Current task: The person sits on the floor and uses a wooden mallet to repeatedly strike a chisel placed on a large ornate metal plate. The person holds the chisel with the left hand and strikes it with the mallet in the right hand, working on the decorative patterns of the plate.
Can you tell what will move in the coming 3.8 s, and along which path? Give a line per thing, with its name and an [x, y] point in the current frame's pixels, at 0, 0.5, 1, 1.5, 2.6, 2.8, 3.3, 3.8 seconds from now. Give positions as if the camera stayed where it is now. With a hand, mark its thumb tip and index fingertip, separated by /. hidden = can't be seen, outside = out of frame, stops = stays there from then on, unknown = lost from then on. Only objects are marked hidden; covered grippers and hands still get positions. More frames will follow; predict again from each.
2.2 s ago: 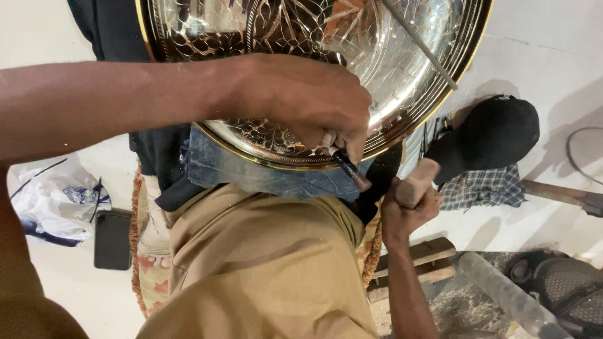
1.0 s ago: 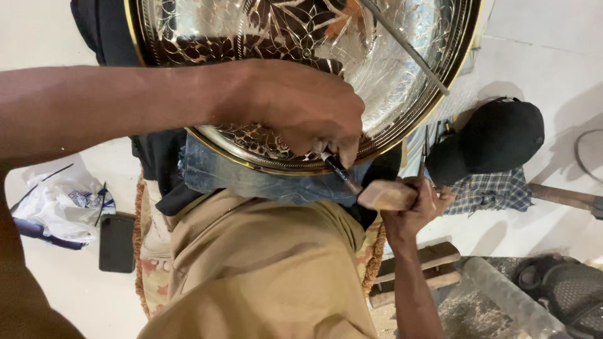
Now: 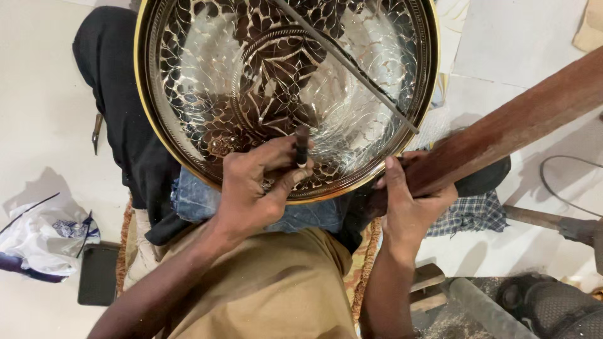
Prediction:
wooden mallet: [495, 135] [381, 154] [357, 152] [408, 136] [355, 162] [358, 163] [413, 173] [478, 152]
small dark chisel: [301, 151] [338, 176] [334, 177] [341, 176] [331, 180] [335, 181] [348, 184] [352, 177]
left hand: [300, 171]/[307, 135] [298, 181]/[338, 162] [302, 182]/[341, 160] [304, 185]/[344, 164] [298, 186]/[339, 169] [299, 185]/[342, 170] [301, 183]/[347, 174] [313, 180]/[355, 163]
right hand: [392, 158]/[405, 158] [376, 205]/[390, 192] [408, 207]/[416, 187] [407, 208]/[412, 190] [395, 211]/[402, 188] [395, 211]/[403, 195] [393, 217]/[401, 193] [400, 201]/[409, 199]

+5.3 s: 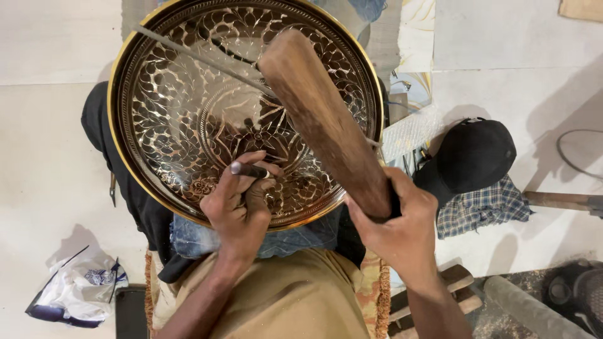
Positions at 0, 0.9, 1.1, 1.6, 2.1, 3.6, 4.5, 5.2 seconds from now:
wooden mallet: [327, 127] [266, 154] [231, 158] [289, 175] [266, 172] [235, 167] [264, 164] [222, 149]
small dark chisel: [251, 170] [260, 185] hidden hidden hidden hidden hidden hidden
left hand: [257, 175]/[260, 151] [256, 192]/[268, 161] [264, 193]/[272, 183] [265, 191]/[268, 188] [269, 191]/[272, 186] [273, 195]/[270, 184] [255, 188]/[266, 182] [268, 189]/[267, 189]
right hand: [350, 194]/[371, 174] [374, 199]/[360, 146] [383, 207]/[369, 176] [380, 200]/[372, 144] [370, 200]/[362, 155] [360, 195]/[361, 159] [372, 202]/[370, 165] [352, 188]/[352, 162]

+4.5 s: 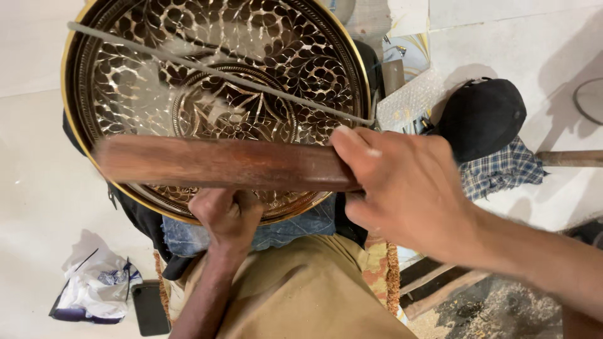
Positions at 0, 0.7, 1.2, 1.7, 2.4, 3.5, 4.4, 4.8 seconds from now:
wooden mallet: [234, 164] [178, 154] [348, 113] [283, 136] [267, 142] [291, 155] [296, 162] [389, 140]
small dark chisel: hidden hidden [262, 166] [277, 177] [274, 181] [265, 186] [257, 188] [256, 188]
large ornate metal plate: [218, 89] [218, 89] [220, 97] [221, 106] stops
left hand: [238, 185]/[248, 178] [250, 186]/[249, 186] [242, 167]/[273, 150] [241, 193]/[272, 162] [237, 200]/[267, 173] [228, 198]/[263, 173] [220, 193]/[258, 174] [220, 195]/[245, 173]
right hand: [358, 193]/[352, 154] [333, 181]/[328, 154] [306, 224]/[314, 200] [336, 216]/[351, 188] [346, 229]/[353, 194] [324, 219]/[336, 202] [323, 217]/[333, 202] [321, 211]/[330, 208]

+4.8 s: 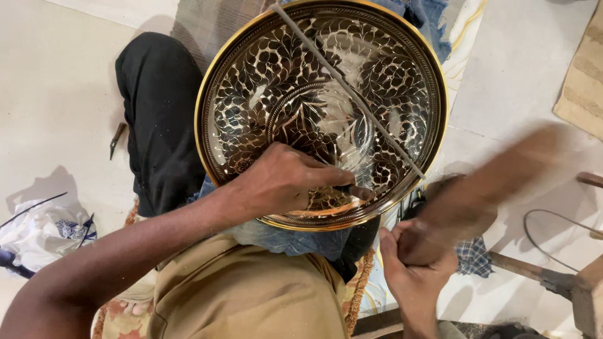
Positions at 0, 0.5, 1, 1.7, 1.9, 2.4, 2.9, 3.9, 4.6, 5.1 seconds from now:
wooden mallet: [476, 193] [418, 190] [416, 232] [420, 270] [397, 229] [475, 301] [440, 271] [443, 279] [384, 223] [490, 167]
small dark chisel: [352, 190] [350, 162] [355, 210] [354, 217] [361, 216] [357, 213] [358, 212] [360, 215] [359, 215] [262, 166]
large ornate metal plate: [321, 113] [321, 113] [321, 113] [321, 113] [321, 113] [321, 113] [321, 113] [321, 113] [321, 113] [301, 119]
left hand: [310, 185]/[353, 175] [326, 172]/[364, 151] [332, 176]/[370, 204] [330, 181]/[330, 190] [338, 189]/[346, 200] [334, 186]/[358, 204] [339, 182]/[362, 204] [346, 185]/[344, 198] [347, 185]/[374, 209] [283, 153]/[299, 141]
right hand: [387, 230]/[399, 229] [359, 238]/[375, 228] [346, 255]/[363, 249] [365, 243]/[372, 248] [357, 245]/[368, 246] [368, 248]/[379, 252] [364, 246]/[376, 242] [369, 241]/[383, 245] [365, 240]/[375, 235] [399, 195]/[414, 187]

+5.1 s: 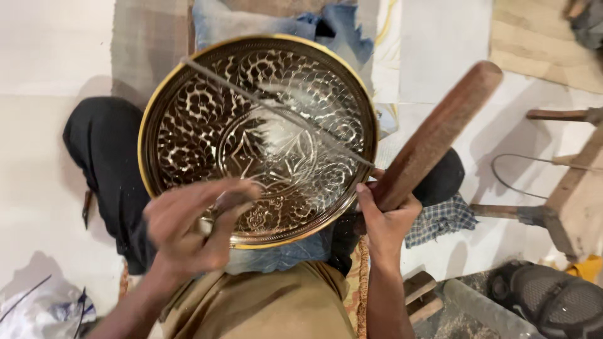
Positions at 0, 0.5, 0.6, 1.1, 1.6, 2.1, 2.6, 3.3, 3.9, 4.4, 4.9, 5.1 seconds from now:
wooden mallet: [429, 141] [424, 153] [415, 162] [391, 185] [305, 187] [314, 149] [279, 166] [285, 197] [286, 189] [291, 164] [293, 184] [292, 184]
small dark chisel: [224, 204] [148, 178] [144, 164] [244, 170] [286, 212] [290, 212] [290, 211] [282, 221] [285, 214] stops
large ornate metal plate: [258, 141] [264, 140] [262, 140] [274, 138] [273, 131] stops
left hand: [240, 187]/[250, 174] [181, 165]/[168, 145] [179, 155]/[171, 128] [255, 189]/[256, 163] [265, 238]/[281, 205] [269, 225]/[289, 203] [273, 226]/[288, 199] [273, 221]/[291, 203] [274, 232]/[288, 200] [274, 233]/[291, 196] [273, 225]/[290, 197] [272, 223]/[292, 194]
right hand: [362, 186]/[373, 175] [352, 190]/[365, 182] [346, 197]/[357, 192] [343, 235]/[353, 222] [342, 249]/[347, 225] [360, 232]/[364, 210] [374, 237]/[370, 208] [374, 233]/[365, 196] [367, 229]/[364, 206] [364, 228]/[364, 202] stops

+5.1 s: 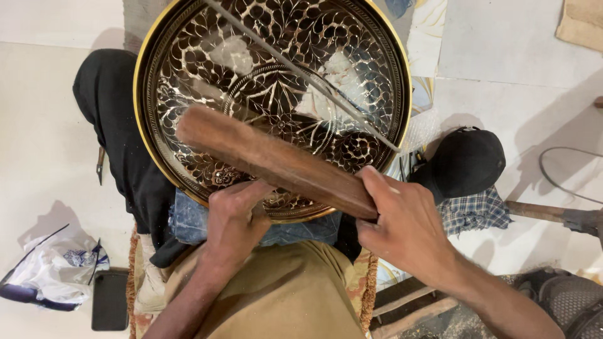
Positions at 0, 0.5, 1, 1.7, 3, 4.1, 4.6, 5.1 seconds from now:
wooden mallet: [279, 162] [270, 125] [277, 145] [367, 219] [354, 230] [349, 233] [381, 254] [339, 241]
small dark chisel: [271, 191] [282, 184] [251, 173] [295, 221] [283, 222] [275, 228] [270, 230] [275, 229]
left hand: [255, 204]/[279, 174] [252, 195]/[276, 169] [252, 184]/[264, 167] [255, 201]/[286, 209] [251, 206]/[289, 216] [250, 214]/[275, 226] [254, 215]/[275, 230] [253, 223]/[285, 236]
right hand: [361, 222]/[362, 187] [352, 211]/[353, 180] [338, 214]/[343, 191] [317, 256]/[330, 250] [323, 255]/[336, 254] [319, 257]/[331, 253] [318, 256]/[326, 255] [317, 256]/[326, 252]

